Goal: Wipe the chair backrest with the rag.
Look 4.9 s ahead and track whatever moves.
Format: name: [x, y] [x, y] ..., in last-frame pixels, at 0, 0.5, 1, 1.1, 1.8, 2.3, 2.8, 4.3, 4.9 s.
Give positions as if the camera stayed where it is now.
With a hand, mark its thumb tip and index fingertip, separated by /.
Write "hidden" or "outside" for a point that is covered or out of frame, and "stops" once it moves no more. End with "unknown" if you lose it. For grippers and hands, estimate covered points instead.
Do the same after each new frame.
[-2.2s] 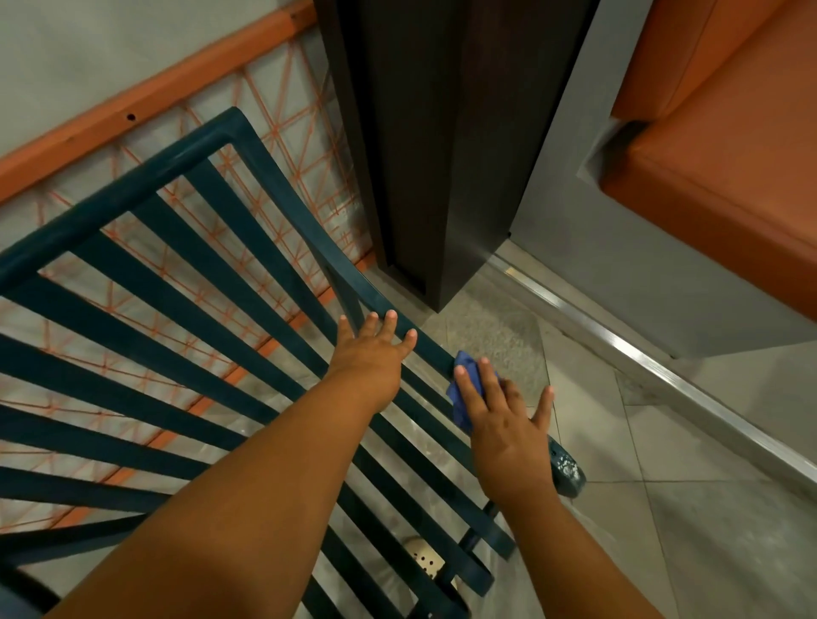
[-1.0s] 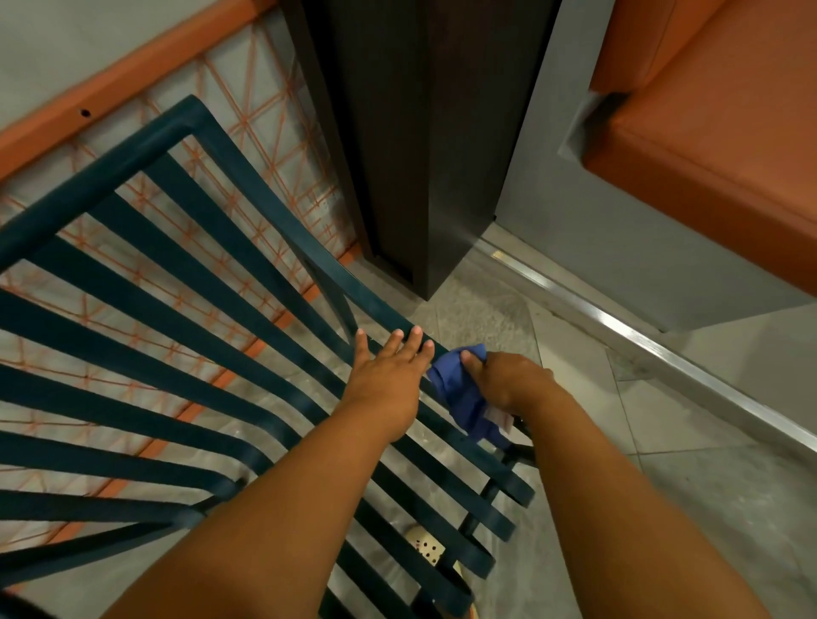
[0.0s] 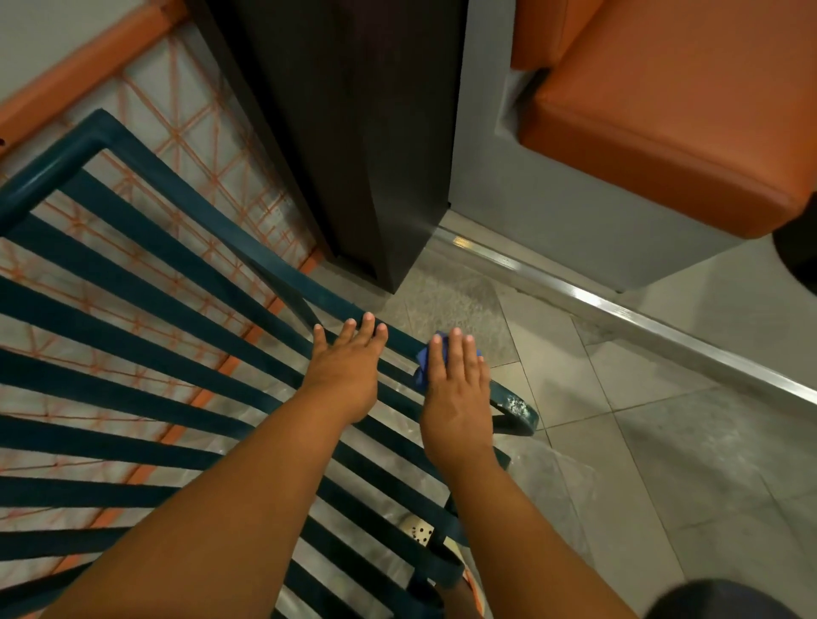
blue rag: [428, 362] [466, 381] [489, 413] [522, 428] [496, 393] [508, 403] [492, 388] [511, 418] [509, 423]
left hand: [352, 381]/[382, 313] [354, 379]/[382, 313] [359, 381]/[384, 316] [373, 386]/[403, 315] [419, 401]/[461, 343] [417, 415]/[455, 345] [411, 419]/[455, 348] [417, 420]/[455, 349] [442, 407]/[472, 346]
right hand: [436, 383]/[442, 326] [468, 414]/[470, 356] [496, 424]/[500, 375] [543, 419]/[555, 381] [492, 406]/[504, 371] [516, 416]/[531, 381] [503, 384]/[497, 370] [529, 422]/[544, 392] [536, 426]/[553, 401]

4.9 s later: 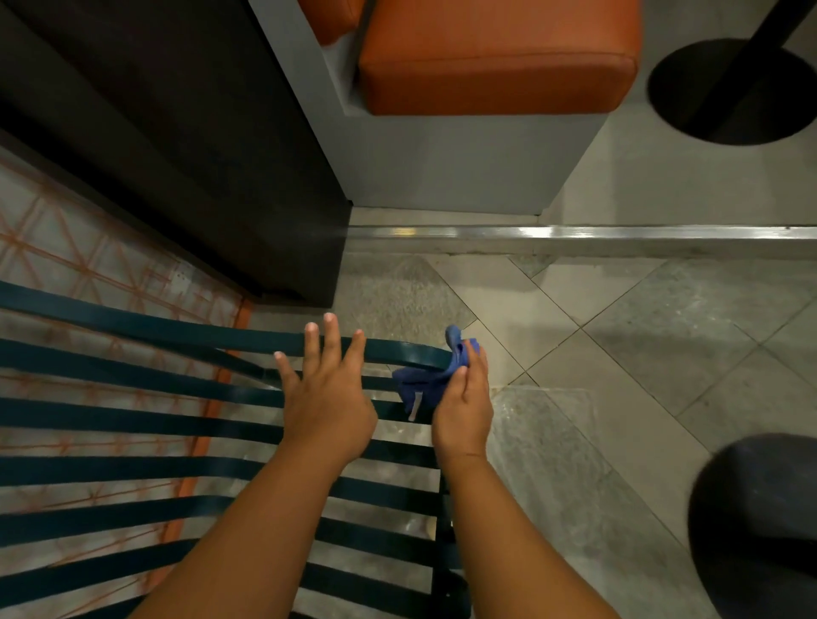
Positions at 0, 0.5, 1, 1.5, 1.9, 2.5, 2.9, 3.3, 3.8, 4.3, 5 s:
blue rag: [434, 375] [448, 392] [451, 385] [447, 402] [452, 398] [448, 391] [417, 351] [450, 373] [364, 349] [381, 342] [242, 338]
left hand: [353, 388]/[357, 315] [383, 404]/[395, 321] [387, 397]/[394, 323] [392, 396]/[394, 328] [392, 401]/[396, 331] [385, 419]/[392, 329] [406, 394]/[390, 328] [312, 424]/[288, 349] [266, 384]/[223, 318] [246, 391]/[217, 317] [115, 379]/[74, 312]
right hand: [461, 366]/[466, 335] [471, 355]/[454, 364] [475, 357]/[455, 357] [469, 365]/[451, 372] [466, 367]/[447, 378] [466, 368]/[453, 388] [431, 344]/[415, 332] [463, 369]/[464, 351] [288, 346]/[270, 303] [408, 375]/[379, 320] [233, 354]/[190, 295]

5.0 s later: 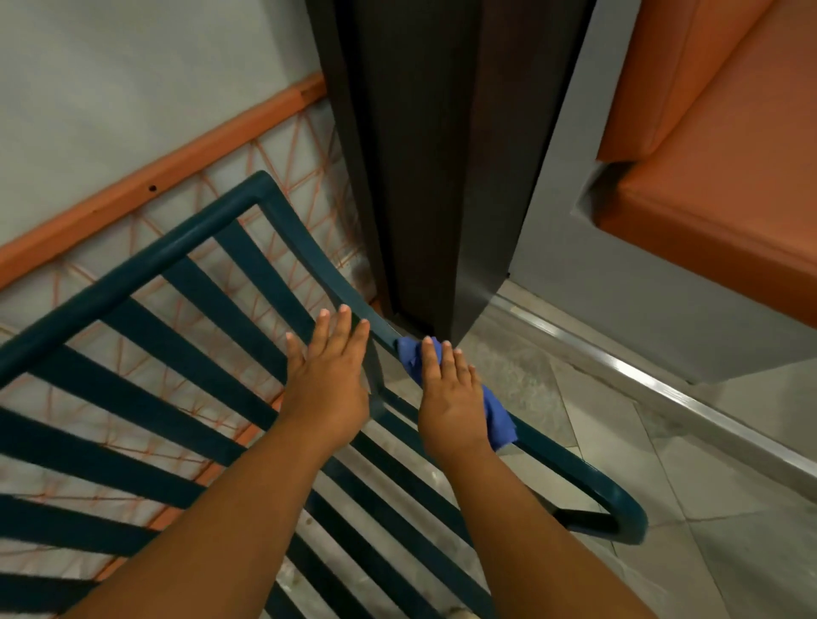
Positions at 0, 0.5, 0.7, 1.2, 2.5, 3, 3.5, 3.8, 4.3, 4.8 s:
blue rag: [453, 387] [381, 324] [367, 315] [268, 214] [54, 311] outside outside outside outside outside
left hand: [355, 370]/[363, 303] [271, 253]/[255, 181] [256, 245]/[244, 168] [203, 264]/[162, 184] outside outside outside outside outside outside
right hand: [433, 393]/[434, 328] [395, 368]/[379, 312] [379, 348]/[367, 288] [283, 220]/[265, 159] outside outside outside outside outside outside

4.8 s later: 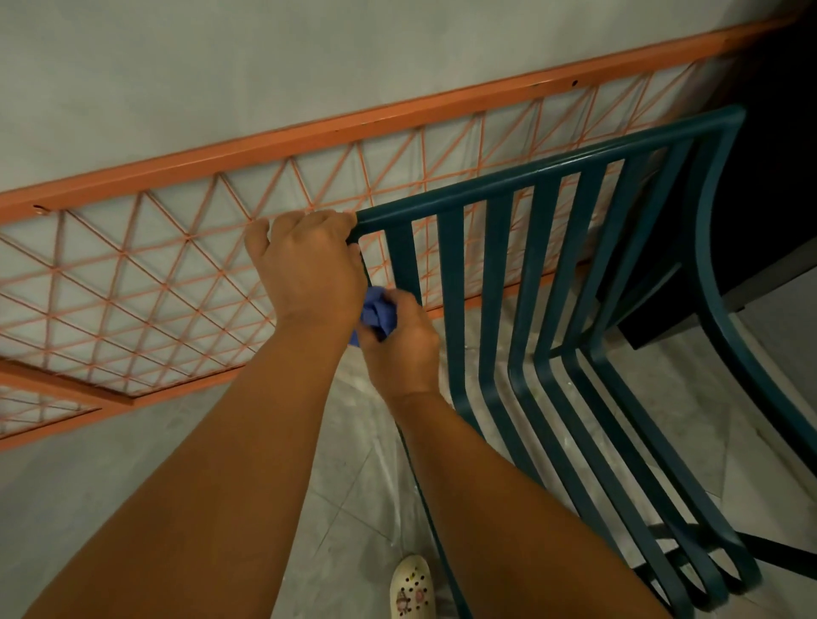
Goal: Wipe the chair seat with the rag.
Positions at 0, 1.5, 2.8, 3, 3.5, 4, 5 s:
blue rag: [375, 315] [447, 582] [411, 310] [418, 355] [424, 432] [475, 506] [488, 361]
left hand: [346, 250]/[347, 226] [424, 465]/[398, 421] [402, 382]/[374, 312] [400, 379]/[374, 311] [391, 388]/[383, 339] [401, 405]/[398, 349] [444, 402]/[420, 346]
right hand: [360, 318]/[378, 295] [430, 592]/[458, 547] [402, 315]/[406, 317] [406, 365]/[406, 358] [434, 445]/[429, 414] [474, 489]/[467, 483] [494, 377]/[491, 355]

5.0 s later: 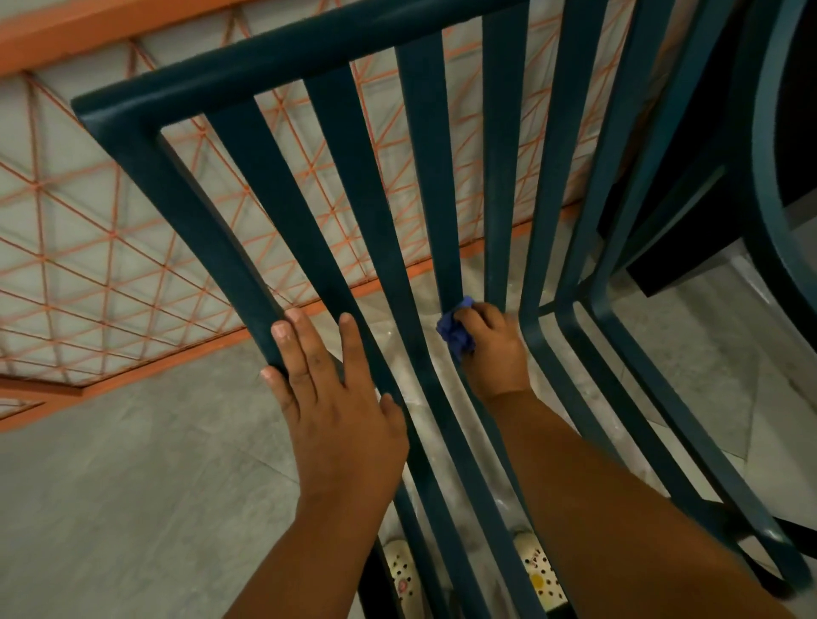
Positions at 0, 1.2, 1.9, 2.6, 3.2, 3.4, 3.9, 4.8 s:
blue rag: [457, 327] [510, 173] [493, 359] [473, 504] [368, 540] [378, 578] outside outside
left hand: [383, 390]/[338, 316] [381, 384]/[336, 311] [385, 383]/[342, 314] [336, 416]/[266, 348] [343, 417]/[296, 394] [340, 416]/[297, 391] [351, 478]/[296, 410] outside
right hand: [465, 346]/[460, 318] [493, 195]/[502, 176] [506, 362]/[494, 353] [485, 478]/[459, 446] outside/[350, 543] outside/[359, 577] outside outside

